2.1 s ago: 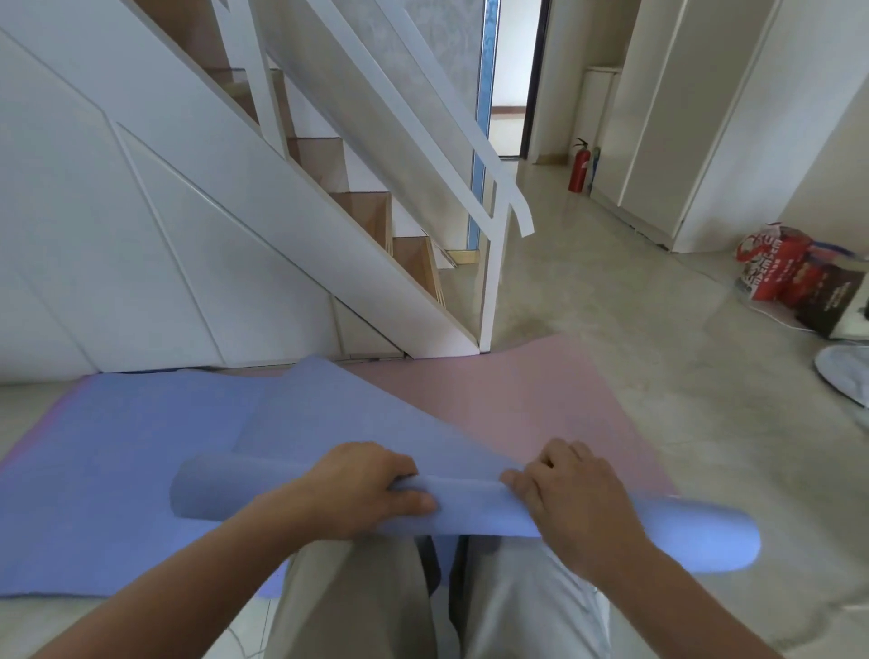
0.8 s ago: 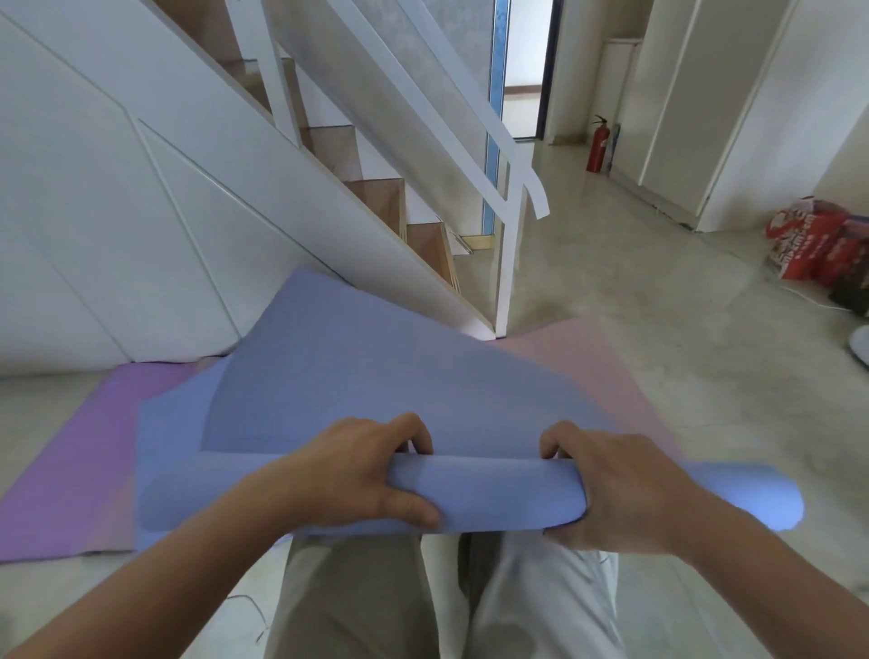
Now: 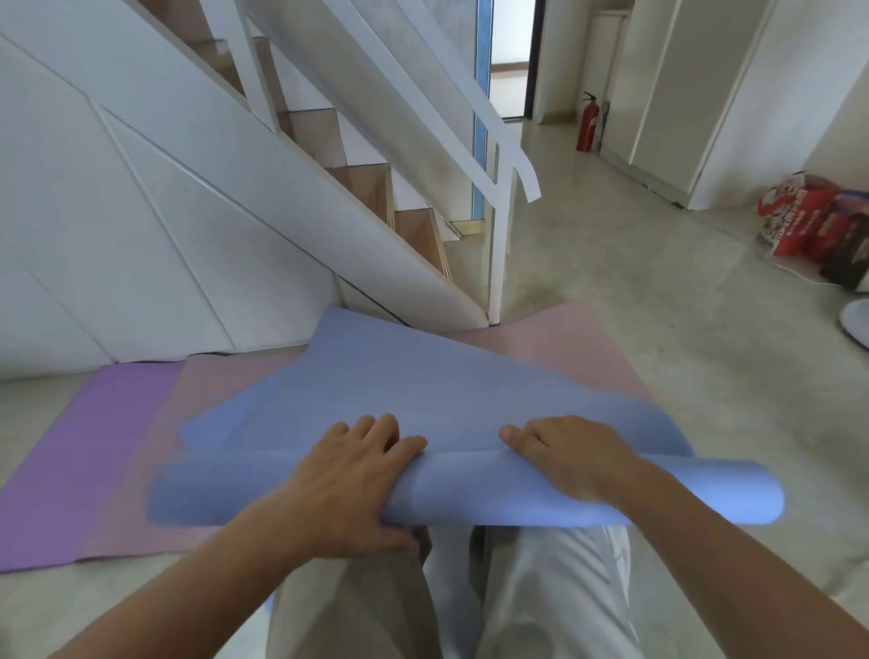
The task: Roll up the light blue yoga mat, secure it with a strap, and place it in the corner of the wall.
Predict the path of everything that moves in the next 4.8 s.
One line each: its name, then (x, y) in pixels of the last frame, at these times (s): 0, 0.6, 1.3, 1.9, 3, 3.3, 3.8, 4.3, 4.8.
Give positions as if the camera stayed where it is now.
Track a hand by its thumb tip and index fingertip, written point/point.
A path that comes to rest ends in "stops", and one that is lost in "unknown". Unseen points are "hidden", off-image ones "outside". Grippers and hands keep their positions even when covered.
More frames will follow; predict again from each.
light blue yoga mat: (464, 482) (469, 497) (470, 453) (444, 464) (427, 456) (428, 447) (410, 460) (421, 459) (407, 474)
left hand: (424, 544)/(417, 455) (427, 528)/(417, 463) (403, 520)/(408, 420) (395, 515)/(396, 459) (376, 502)/(394, 427) (384, 500)/(405, 398) (374, 492)/(393, 432) (361, 512)/(370, 417) (331, 538)/(353, 408)
right hand: (507, 428)/(528, 454) (489, 451)/(535, 473) (465, 428)/(515, 438) (491, 507)/(474, 437) (515, 520)/(479, 406) (510, 483)/(479, 404) (493, 501)/(456, 401) (498, 521)/(459, 405) (484, 532)/(460, 437)

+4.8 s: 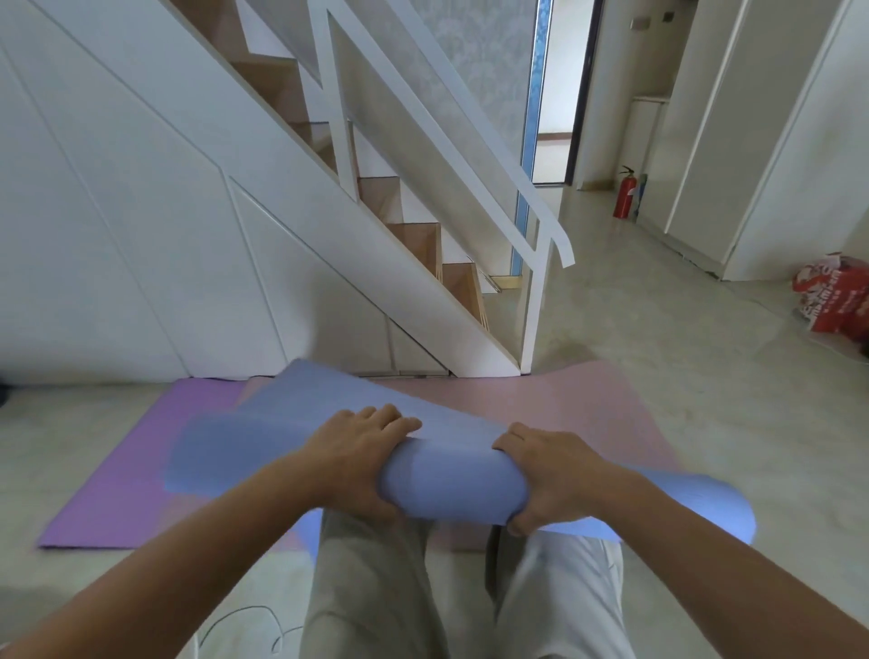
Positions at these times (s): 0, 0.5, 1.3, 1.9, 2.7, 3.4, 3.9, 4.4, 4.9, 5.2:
light blue yoga mat: (455, 478) (482, 482) (477, 487) (481, 475) (476, 474) (463, 481) (462, 477) (453, 484) (445, 469) (449, 462)
left hand: (398, 516)/(417, 424) (399, 510)/(419, 441) (416, 517)/(431, 459) (419, 508)/(439, 438) (412, 507)/(448, 440) (413, 504)/(440, 462) (414, 517)/(436, 448) (406, 542)/(444, 431) (410, 472)/(423, 451) (397, 496)/(428, 425)
right hand: (511, 528)/(496, 456) (515, 540)/(499, 435) (526, 522)/(509, 462) (521, 506)/(507, 436) (515, 534)/(491, 433) (514, 538)/(491, 440) (507, 517)/(485, 449) (501, 495)/(486, 458) (489, 513)/(467, 436) (483, 484)/(461, 433)

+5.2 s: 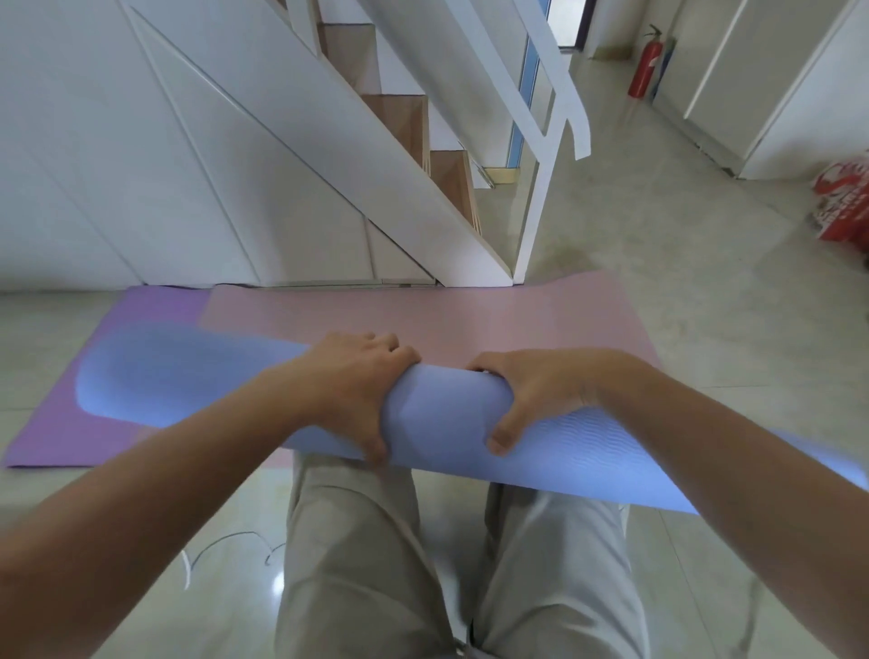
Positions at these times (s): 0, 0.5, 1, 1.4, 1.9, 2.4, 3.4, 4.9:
light blue yoga mat: (445, 421) (442, 417) (424, 419) (433, 420) (433, 417) (443, 384) (392, 268) (407, 187)
left hand: (383, 463)/(419, 371) (380, 478)/(432, 345) (397, 442)/(414, 398) (389, 469)/(426, 365) (396, 487)/(445, 353) (414, 402)/(431, 341) (386, 251)/(278, 224) (416, 244)/(373, 213)
right hand: (490, 455)/(460, 382) (501, 452)/(469, 380) (480, 468)/(443, 356) (478, 462)/(442, 365) (485, 444)/(450, 388) (475, 436)/(446, 332) (443, 304)/(437, 217) (451, 102)/(413, 123)

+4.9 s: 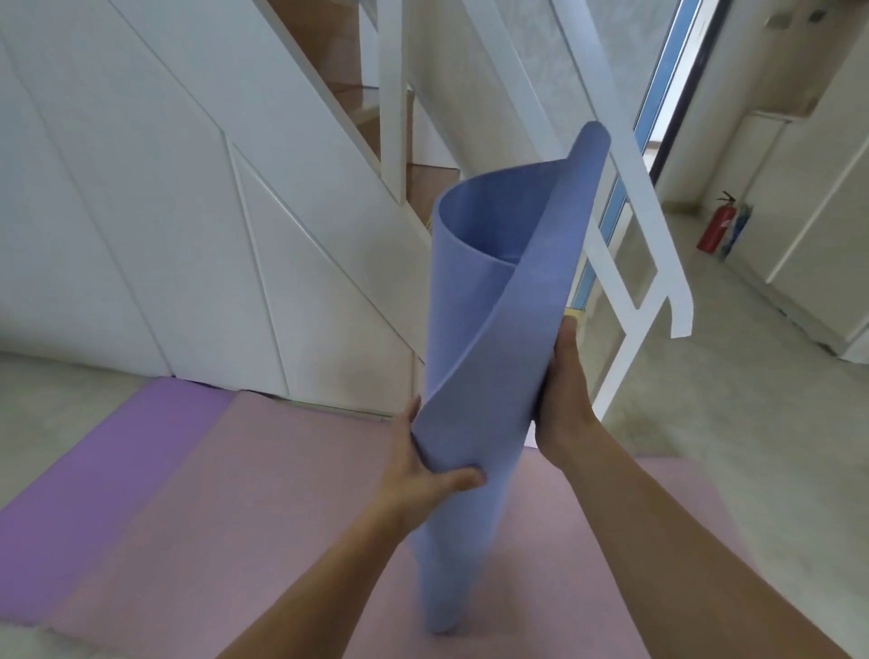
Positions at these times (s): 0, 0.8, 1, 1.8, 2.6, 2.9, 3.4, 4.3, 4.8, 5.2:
light blue yoga mat: (482, 394) (476, 474) (483, 468) (486, 482) (458, 494) (435, 509) (438, 604) (446, 618) (449, 621) (445, 632)
left hand: (481, 476)/(429, 404) (436, 497)/(435, 483) (433, 499)/(436, 480) (472, 428)/(458, 425) (462, 378)/(455, 380) (525, 427)/(501, 389) (430, 600)/(426, 563) (435, 585)/(433, 565) outside/(439, 590) (422, 572)/(426, 574)
right hand: (563, 310)/(503, 317) (544, 418)/(510, 417) (582, 341)/(535, 355) (517, 368)/(503, 369) (493, 383)/(514, 406) (549, 445)/(549, 485) (594, 618)/(594, 648) (469, 592)/(487, 594) (465, 590)/(474, 578) (469, 644)/(479, 597)

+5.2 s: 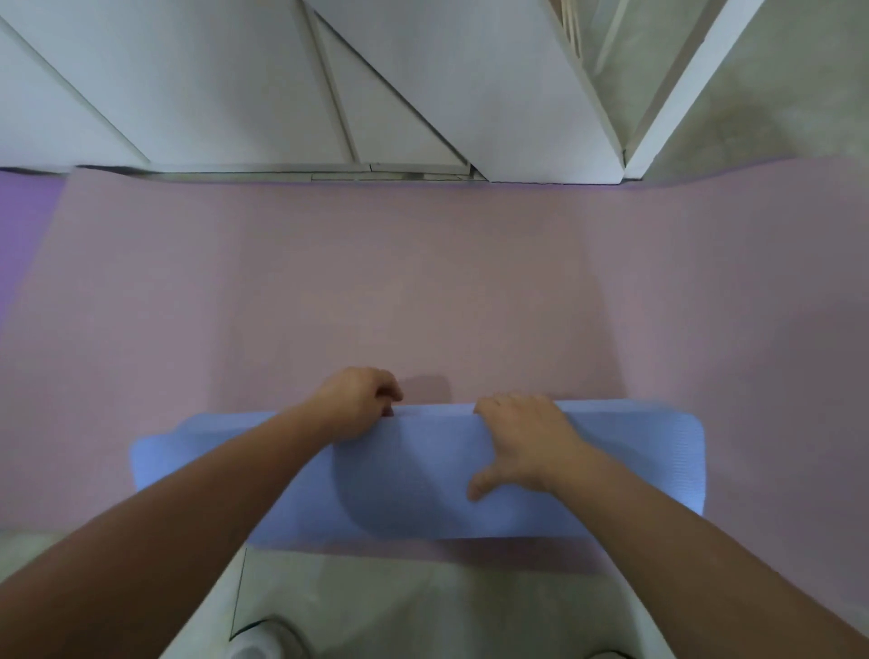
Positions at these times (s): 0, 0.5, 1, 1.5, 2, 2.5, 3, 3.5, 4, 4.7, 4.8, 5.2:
light blue yoga mat: (432, 473) (435, 466) (426, 419) (429, 392) (427, 322) (437, 329) (438, 388) (439, 473) (445, 542) (475, 460) (476, 463) (476, 500)
left hand: (390, 398)/(399, 397) (373, 487)/(398, 414) (374, 416)/(406, 354) (353, 455)/(377, 366) (369, 311)/(390, 270) (382, 313)/(391, 299) (390, 399)/(399, 311) (383, 517)/(388, 478) (398, 566)/(410, 477) (453, 482)/(461, 402) (450, 491)/(459, 408) (455, 527)/(466, 425)
right hand: (467, 493)/(480, 420) (460, 519)/(499, 469) (517, 477)/(493, 394) (486, 413)/(470, 334) (496, 328)/(477, 270) (462, 356)/(481, 308) (487, 443)/(492, 357) (486, 517)/(486, 408) (510, 559)/(500, 430) (531, 512)/(536, 414) (531, 494)/(521, 401) (537, 535)/(518, 433)

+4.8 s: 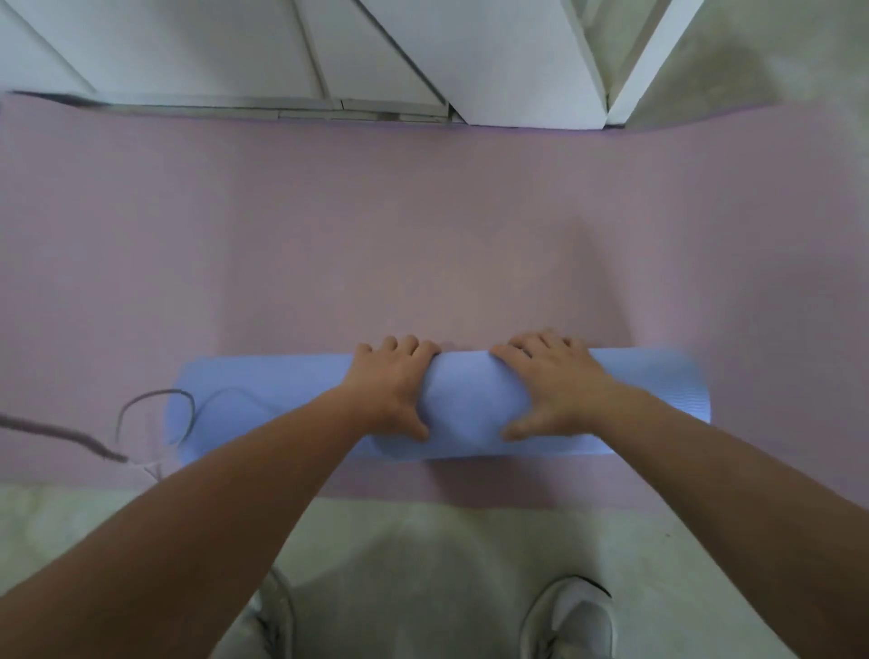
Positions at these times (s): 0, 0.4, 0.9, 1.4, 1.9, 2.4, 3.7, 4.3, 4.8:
light blue yoga mat: (448, 404) (448, 438) (569, 299) (636, 112) hidden hidden outside outside outside
left hand: (422, 431)/(432, 351) (426, 462)/(439, 368) (493, 369)/(486, 272) (540, 336)/(481, 189) unknown
right hand: (501, 431)/(494, 344) (506, 470)/(491, 375) (651, 206)/(671, 102) unknown

